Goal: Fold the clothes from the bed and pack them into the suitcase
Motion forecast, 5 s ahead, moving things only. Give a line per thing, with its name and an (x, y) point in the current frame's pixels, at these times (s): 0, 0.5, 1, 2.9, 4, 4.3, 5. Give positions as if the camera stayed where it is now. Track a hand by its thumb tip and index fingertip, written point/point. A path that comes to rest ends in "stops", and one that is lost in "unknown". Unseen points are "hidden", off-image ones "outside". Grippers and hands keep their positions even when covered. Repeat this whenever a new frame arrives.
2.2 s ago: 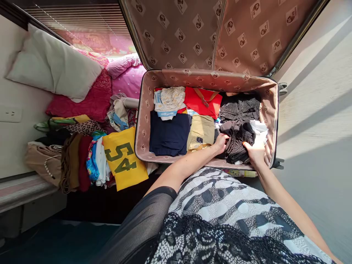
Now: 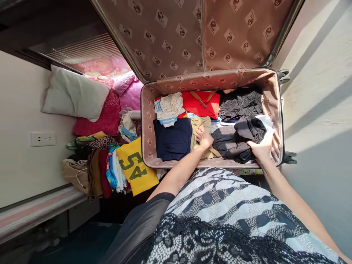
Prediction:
bundle of black, khaki and white clothes: (238, 138) (241, 132) (241, 117) (120, 128) stops
left hand: (210, 138)/(204, 128) (220, 138)/(220, 125) (232, 141)/(221, 115) (157, 136)/(154, 132) (183, 139)/(178, 127) (174, 136)/(174, 130) (173, 137)/(174, 131)

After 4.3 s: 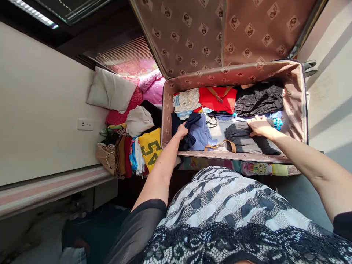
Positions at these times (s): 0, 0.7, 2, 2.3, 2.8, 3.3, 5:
stack of red, white and light blue clothes: (205, 100) (205, 100) (206, 101) (206, 102) (207, 108) (206, 100) (172, 144)
left hand: (189, 129)/(188, 124) (187, 129)/(188, 125) (188, 98)/(189, 93) (189, 104)/(186, 93) (190, 113)/(194, 115) (186, 101)/(186, 95) (157, 155)/(162, 150)
right hand: (252, 135)/(250, 127) (228, 127)/(228, 125) (222, 99)/(226, 95) (219, 98)/(224, 90) (221, 103)/(219, 101) (220, 98)/(222, 96) unknown

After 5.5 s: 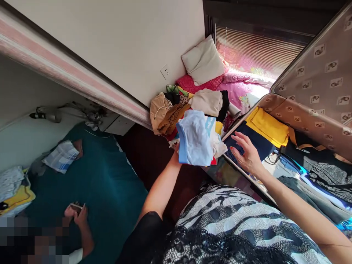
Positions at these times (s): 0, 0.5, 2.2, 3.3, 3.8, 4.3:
stack of red, white and light blue clothes: (216, 143) (197, 136) stops
bundle of peach and dark speckled clothes: (329, 172) (329, 172) (344, 180) hidden (269, 166) (166, 109)
right hand: (231, 147)/(227, 137) (263, 158)/(259, 153) (328, 182)/(333, 171) unknown

